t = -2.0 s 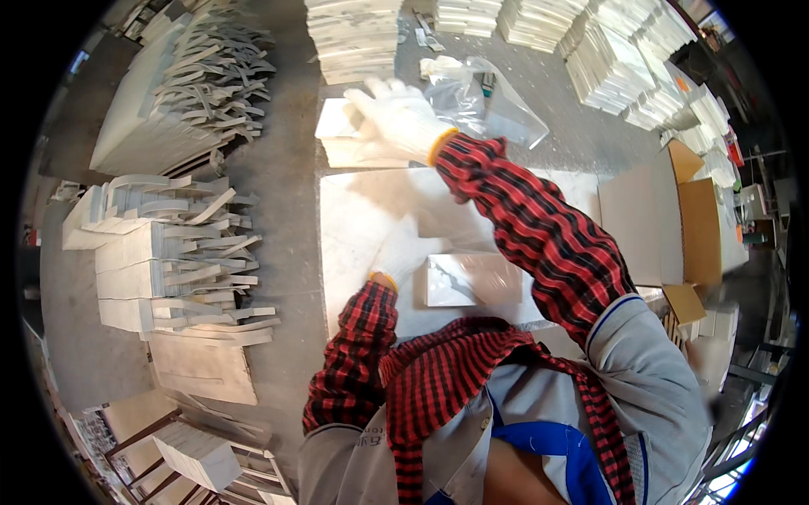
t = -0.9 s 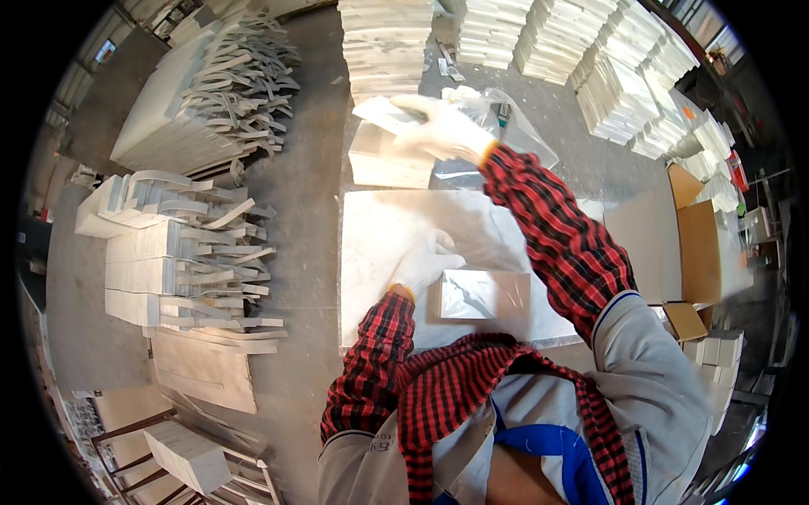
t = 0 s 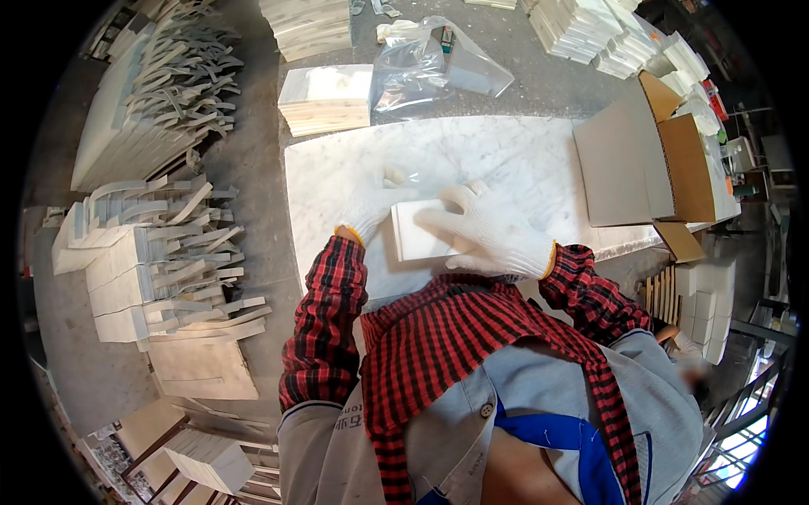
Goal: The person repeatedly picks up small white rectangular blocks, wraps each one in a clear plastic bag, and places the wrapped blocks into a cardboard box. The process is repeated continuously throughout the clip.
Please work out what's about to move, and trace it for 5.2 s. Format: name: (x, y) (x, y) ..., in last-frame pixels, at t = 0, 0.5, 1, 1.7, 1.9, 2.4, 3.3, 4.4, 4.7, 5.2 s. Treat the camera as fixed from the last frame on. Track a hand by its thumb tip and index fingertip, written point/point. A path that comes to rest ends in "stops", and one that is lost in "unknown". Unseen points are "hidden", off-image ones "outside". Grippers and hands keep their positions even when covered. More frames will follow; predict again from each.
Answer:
stack of white rectangular tiles: (442, 232) (436, 233) (442, 231) (454, 229) (454, 229) (462, 226) (457, 228) (460, 241) (467, 230) (450, 240)
small bunch of white tiles: (442, 227) (437, 229) (443, 228) (454, 226) (454, 226) (462, 223) (457, 225) (460, 237) (467, 226) (452, 231)
clear plastic bag: (417, 184) (414, 184) (426, 180) (451, 263) (447, 245) (460, 233) (462, 232) (455, 241) (465, 229) (448, 248)
left hand: (413, 196)/(403, 183) (416, 195)/(403, 186) (401, 170)/(390, 163) (394, 275)/(403, 264) (400, 266)/(407, 226) (447, 256)/(453, 204) (448, 264)/(442, 190) (438, 294)/(449, 194) (431, 298)/(458, 209) (435, 294)/(452, 249)
right hand: (454, 260)/(424, 217) (441, 260)/(419, 232) (440, 247)/(431, 189) (504, 275)/(487, 260) (487, 285)/(479, 279) (538, 177)/(501, 155) (516, 266)/(505, 249) (475, 232)/(479, 222) (516, 259)/(511, 250) (427, 221)/(425, 190)

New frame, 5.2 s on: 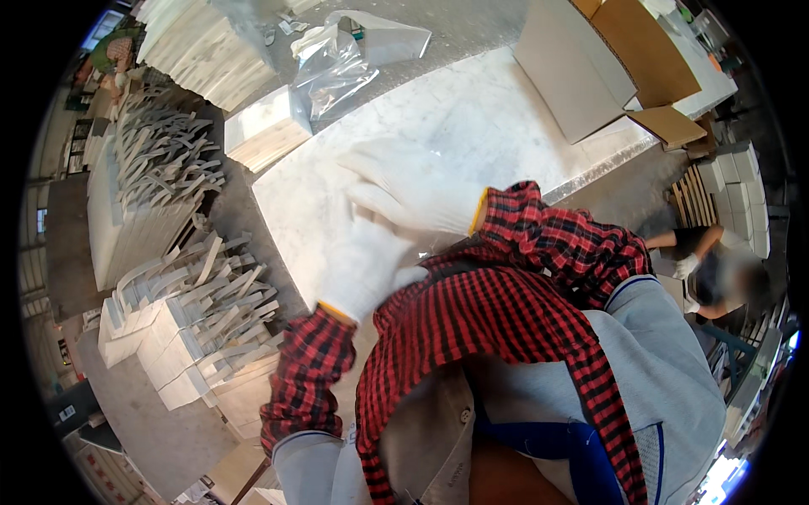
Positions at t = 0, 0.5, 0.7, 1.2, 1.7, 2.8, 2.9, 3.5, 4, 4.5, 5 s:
stack of white rectangular tiles: (402, 212) (394, 215) (399, 209) (399, 204) (396, 207) (406, 212) (406, 207) (394, 195) (390, 220) (617, 66) (609, 1)
small bunch of white tiles: (406, 203) (394, 212) (398, 206) (399, 201) (396, 205) (405, 209) (405, 206) (394, 195) (390, 220) (611, 69) (606, 2)
clear plastic bag: (407, 221) (395, 215) (401, 209) (401, 203) (399, 206) (409, 213) (408, 208) (396, 193) (390, 221) (604, 71) (606, 2)
left hand: (420, 269)/(419, 220) (387, 241)/(361, 194) (391, 223)/(373, 188) (377, 208)/(379, 183) (407, 231)/(372, 172) (409, 251)/(351, 204) (405, 247)/(350, 201) (398, 246)/(348, 189) (404, 254)/(343, 194) (577, 178)/outside (613, 30)/outside
right hand: (368, 203)/(355, 176) (417, 230)/(391, 186) (425, 223)/(394, 179) (432, 208)/(397, 175) (430, 228)/(390, 177) (440, 236)/(427, 175) (441, 237)/(428, 173) (425, 189)/(430, 128) (411, 235)/(344, 193) (661, 129)/outside (626, 33)/outside

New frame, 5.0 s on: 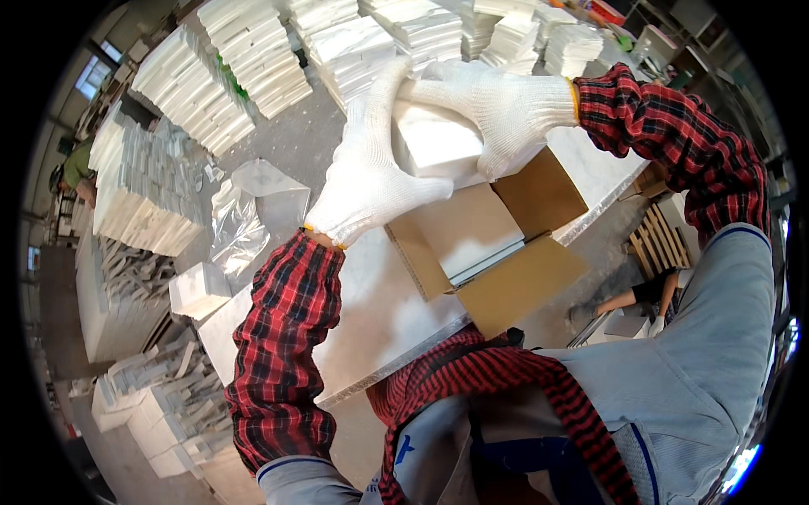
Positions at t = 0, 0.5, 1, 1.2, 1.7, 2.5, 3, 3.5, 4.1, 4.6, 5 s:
stack of white rectangular tiles: (436, 139) (422, 174) (435, 176) (430, 165) (444, 161) (469, 156) stops
small bunch of white tiles: (436, 139) (422, 175) (435, 176) (430, 165) hidden hidden hidden hidden hidden hidden hidden
clear plastic bag: (436, 139) (422, 175) (435, 176) (430, 165) hidden hidden hidden hidden hidden hidden hidden
clear plastic bag: hidden hidden hidden hidden (211, 254) (250, 214) (246, 219) (257, 221) (289, 265) (396, 339) (319, 363)
pile of clear plastic bags: (240, 225) (240, 225) (240, 225) (240, 225) (226, 242) (260, 203) (256, 211) (260, 213) (289, 215) (271, 214) (254, 225)
left hand: (442, 182)/(403, 62) (416, 212)/(403, 120) (430, 209)/(421, 138) (438, 266)/(421, 198) (339, 373)/(325, 345) (257, 237)/(254, 223) (251, 230)/(249, 224) (247, 237)/(242, 234) (265, 205)/(261, 193) (260, 202)/(257, 181) (310, 342)/(309, 312)
right hand: (477, 163)/(392, 97) (457, 185)/(378, 148) (461, 163)/(431, 143) (464, 175)/(427, 144) (251, 257)/(244, 230) (259, 213)/(266, 217) (251, 208)/(263, 218) (274, 200)/(276, 197) (320, 310)/(310, 307) (420, 396)/(428, 388) (343, 409)/(339, 402)

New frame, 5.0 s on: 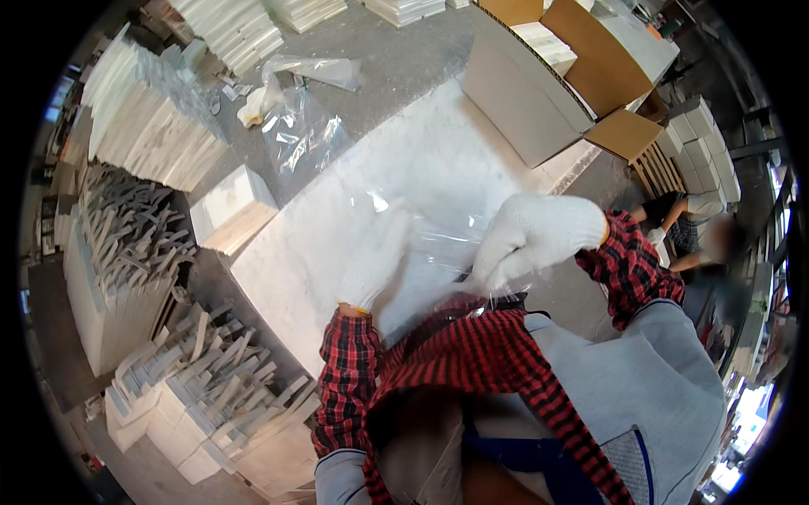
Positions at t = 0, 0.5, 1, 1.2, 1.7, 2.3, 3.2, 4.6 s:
clear plastic bag: (440, 246) (466, 252) (507, 299) (512, 272) (495, 297) (463, 269) hidden (478, 239)
left hand: (414, 229)/(398, 202) (416, 226)/(368, 199) (392, 223)/(352, 210) (480, 277)/(457, 245) (487, 268)/(451, 229) (424, 256)/(411, 254) (210, 4)/(206, 1) (505, 261)/(422, 196)
right hand: (497, 283)/(486, 280) (540, 311)/(534, 311) (566, 272)/(560, 276) (539, 204)/(530, 218) (484, 224)/(490, 224) (487, 187)/(465, 181) (582, 325)/(585, 316) (457, 177)/(451, 179)

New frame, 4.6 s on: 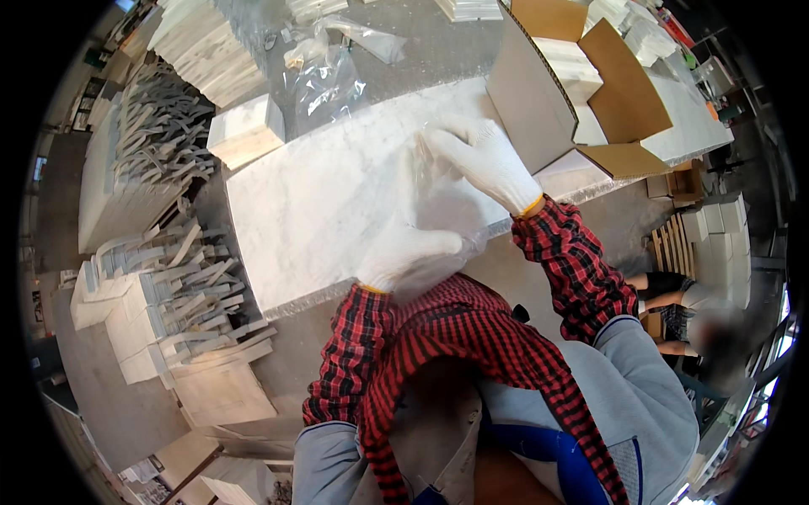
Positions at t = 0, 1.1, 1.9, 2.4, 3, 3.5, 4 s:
clear plastic bag: (436, 208) (418, 238) (410, 244) (394, 240) (352, 230) (377, 221) (384, 240)
left hand: (455, 237)/(402, 158) (396, 273)/(394, 257) (430, 307)/(385, 278) (402, 269)/(390, 260) (319, 246)/(305, 240) (366, 232)/(371, 217) (367, 233)/(369, 212)
right hand: (428, 139)/(427, 144) (416, 169)/(406, 171) (397, 182)/(391, 178) (405, 211)/(398, 206) (357, 195)/(362, 190) (388, 211)/(405, 189) (431, 235)/(427, 208)

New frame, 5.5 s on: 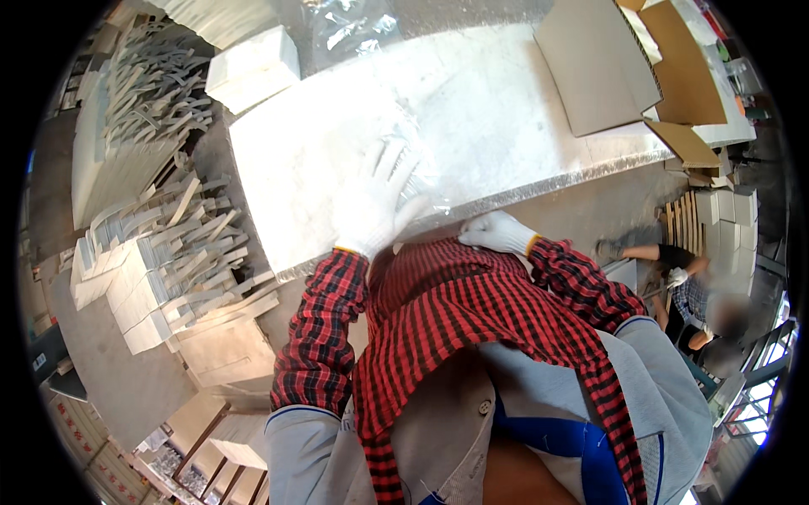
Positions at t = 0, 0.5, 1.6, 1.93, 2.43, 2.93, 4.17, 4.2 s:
clear plastic bag: (423, 183) (393, 159) (389, 158) (388, 157) (386, 146) (388, 145) (385, 197) (383, 196)
white rectangular tile: hidden (223, 63) (381, 174) (379, 178) (385, 186) stops
left hand: (424, 199)/(412, 153) (411, 168)/(402, 131) (368, 140)/(363, 95) (353, 145)/(335, 103) (349, 144)/(339, 127) (349, 148)/(339, 136) (353, 240)/(360, 223) (348, 237)/(352, 216)
right hand: (463, 238)/(472, 243) (320, 91)/(316, 51) (410, 194)/(374, 165) (409, 194)/(372, 172) (408, 195)/(381, 180) (410, 203)/(374, 181) (440, 200)/(427, 200) (441, 201)/(429, 202)

